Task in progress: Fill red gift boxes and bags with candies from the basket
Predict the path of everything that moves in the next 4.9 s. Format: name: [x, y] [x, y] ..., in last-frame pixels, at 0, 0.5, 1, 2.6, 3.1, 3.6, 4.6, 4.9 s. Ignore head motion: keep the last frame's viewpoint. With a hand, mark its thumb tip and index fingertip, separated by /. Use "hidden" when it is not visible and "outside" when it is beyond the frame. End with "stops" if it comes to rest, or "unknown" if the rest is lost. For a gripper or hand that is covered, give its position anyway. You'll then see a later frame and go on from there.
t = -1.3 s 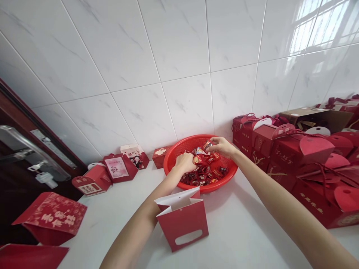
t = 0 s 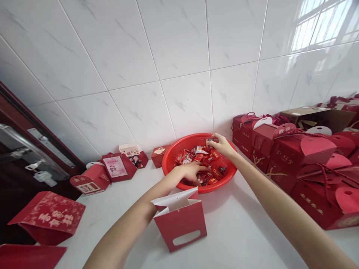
left hand: [199, 184]/[209, 169] [197, 164]/[197, 163] [192, 178]/[192, 174] [202, 164]/[204, 164] [198, 183]/[201, 176] [193, 178]/[195, 175] [200, 172]/[199, 170] [198, 151]/[198, 152]
right hand: [206, 142]/[209, 141] [206, 141]/[209, 142] [206, 143]/[209, 144] [207, 142]/[208, 143] [207, 144]/[209, 144] [206, 143]/[209, 142] [201, 147]/[203, 145] [203, 144]/[203, 144]

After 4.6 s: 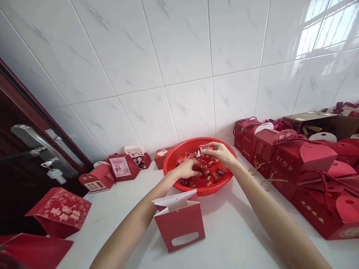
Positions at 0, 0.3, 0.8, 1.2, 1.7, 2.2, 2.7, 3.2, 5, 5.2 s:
handful of wrapped candies: [205, 149] [206, 147] [204, 151] [209, 147] [209, 145] [210, 147] [208, 148] [209, 148] [213, 145] [213, 144]
left hand: [201, 175]/[200, 173] [199, 155]/[199, 156] [194, 152]/[198, 151] [191, 173]/[196, 170] [191, 174]/[197, 173] [196, 164]/[201, 165] [193, 157]/[194, 149] [190, 159]/[195, 158] [205, 161]/[203, 163] [204, 157]/[199, 158]
right hand: [202, 151]/[204, 149] [203, 148]/[204, 148] [201, 152]/[205, 152] [205, 145]/[209, 147] [206, 143]/[209, 147] [205, 145]/[208, 147] [204, 147]/[207, 148] [205, 145]/[207, 147] [209, 142]/[212, 146] [209, 141]/[212, 145]

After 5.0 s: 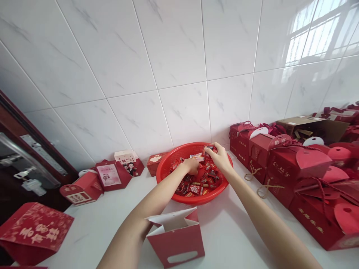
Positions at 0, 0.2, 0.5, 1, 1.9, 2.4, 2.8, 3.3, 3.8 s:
handful of wrapped candies: [209, 151] [208, 150] [201, 150] [184, 173] [188, 191] [183, 195] [183, 194] [177, 207] hidden
red candy packet: hidden [198, 162] [185, 168] [165, 180] [178, 201] hidden hidden hidden hidden
left hand: [200, 167]/[199, 169] [200, 163]/[194, 164] [187, 157]/[180, 164] [163, 166]/[158, 162] [169, 220]/[173, 208] [168, 229]/[177, 204] [169, 230]/[177, 201] [168, 231]/[178, 202] [169, 223]/[177, 201]
right hand: [205, 148]/[208, 152] [205, 147]/[208, 151] [199, 147]/[199, 151] [173, 176]/[177, 173] [183, 197]/[181, 189] [173, 204]/[174, 196] [174, 197]/[174, 193] [176, 205]/[169, 204] [179, 203]/[178, 203]

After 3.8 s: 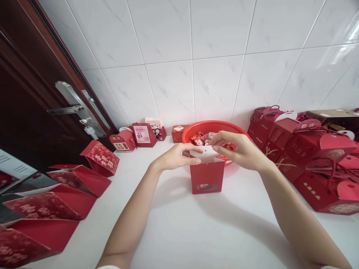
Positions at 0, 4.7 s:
red gift bag with oval window: [206, 174] [158, 142]
red floral gift bag: [80, 180] [149, 160]
left hand: [201, 163]/[206, 152] [150, 142]/[148, 144]
right hand: [215, 147]/[212, 149] [248, 194]/[242, 195]

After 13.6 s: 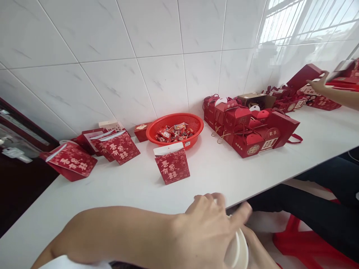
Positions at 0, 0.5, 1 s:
bottle with cream lid: [237, 249] [236, 239] [231, 216]
left hand: [245, 263]/[248, 209] [232, 254]/[242, 198] [248, 239]/[222, 204]

